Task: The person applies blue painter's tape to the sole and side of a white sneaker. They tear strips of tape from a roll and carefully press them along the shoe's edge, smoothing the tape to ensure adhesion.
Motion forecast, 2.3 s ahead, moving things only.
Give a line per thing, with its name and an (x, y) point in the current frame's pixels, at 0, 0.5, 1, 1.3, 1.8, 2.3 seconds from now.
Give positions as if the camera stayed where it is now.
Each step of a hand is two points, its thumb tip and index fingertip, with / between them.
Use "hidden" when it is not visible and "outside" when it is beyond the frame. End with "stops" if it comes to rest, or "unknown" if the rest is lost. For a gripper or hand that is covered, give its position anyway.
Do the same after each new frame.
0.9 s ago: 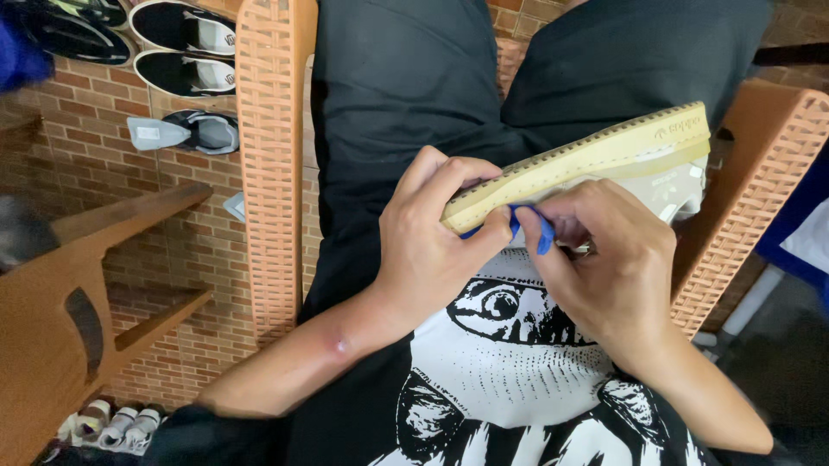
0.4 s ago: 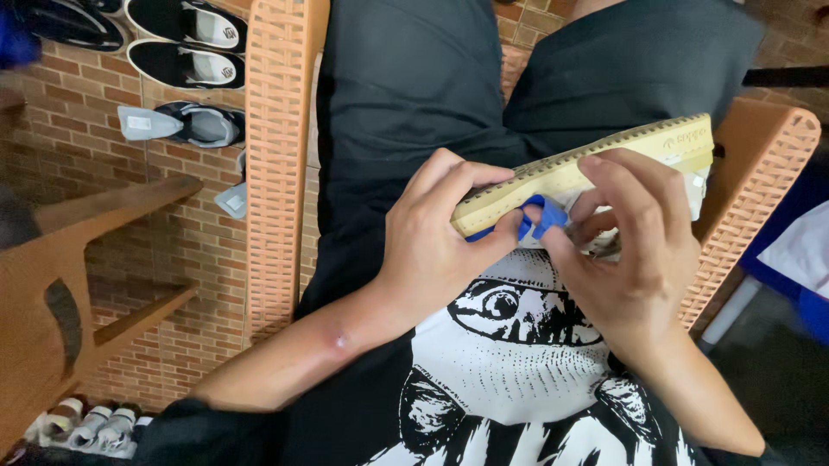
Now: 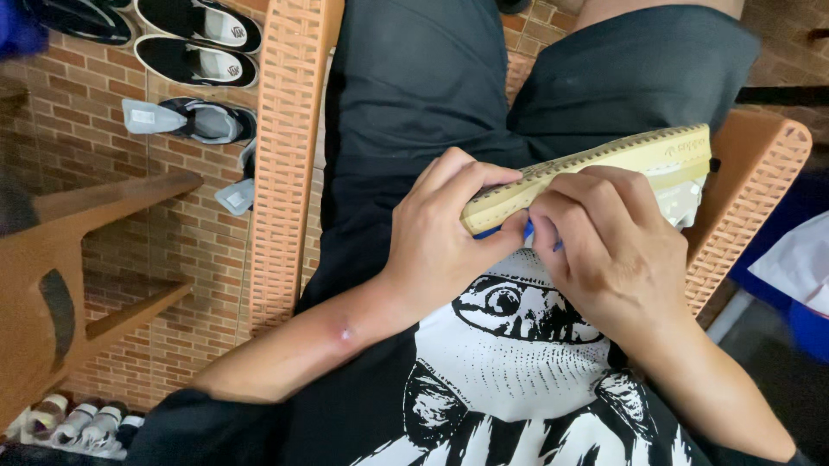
white sneaker with yellowish sole: (602, 163) (612, 163) (617, 198) (621, 193) (646, 223) (631, 212)
piece of blue painter's tape: (531, 232) (638, 232) (757, 233) (685, 243) outside outside
left hand: (514, 212)/(517, 180) (506, 211)/(511, 179) (519, 219)/(532, 168) (515, 214)/(535, 160) (535, 232)/(556, 177) (523, 225)/(545, 172)
right hand: (541, 201)/(545, 202) (555, 225)/(554, 211) (758, 222)/(752, 236) (700, 233)/(711, 221) outside outside

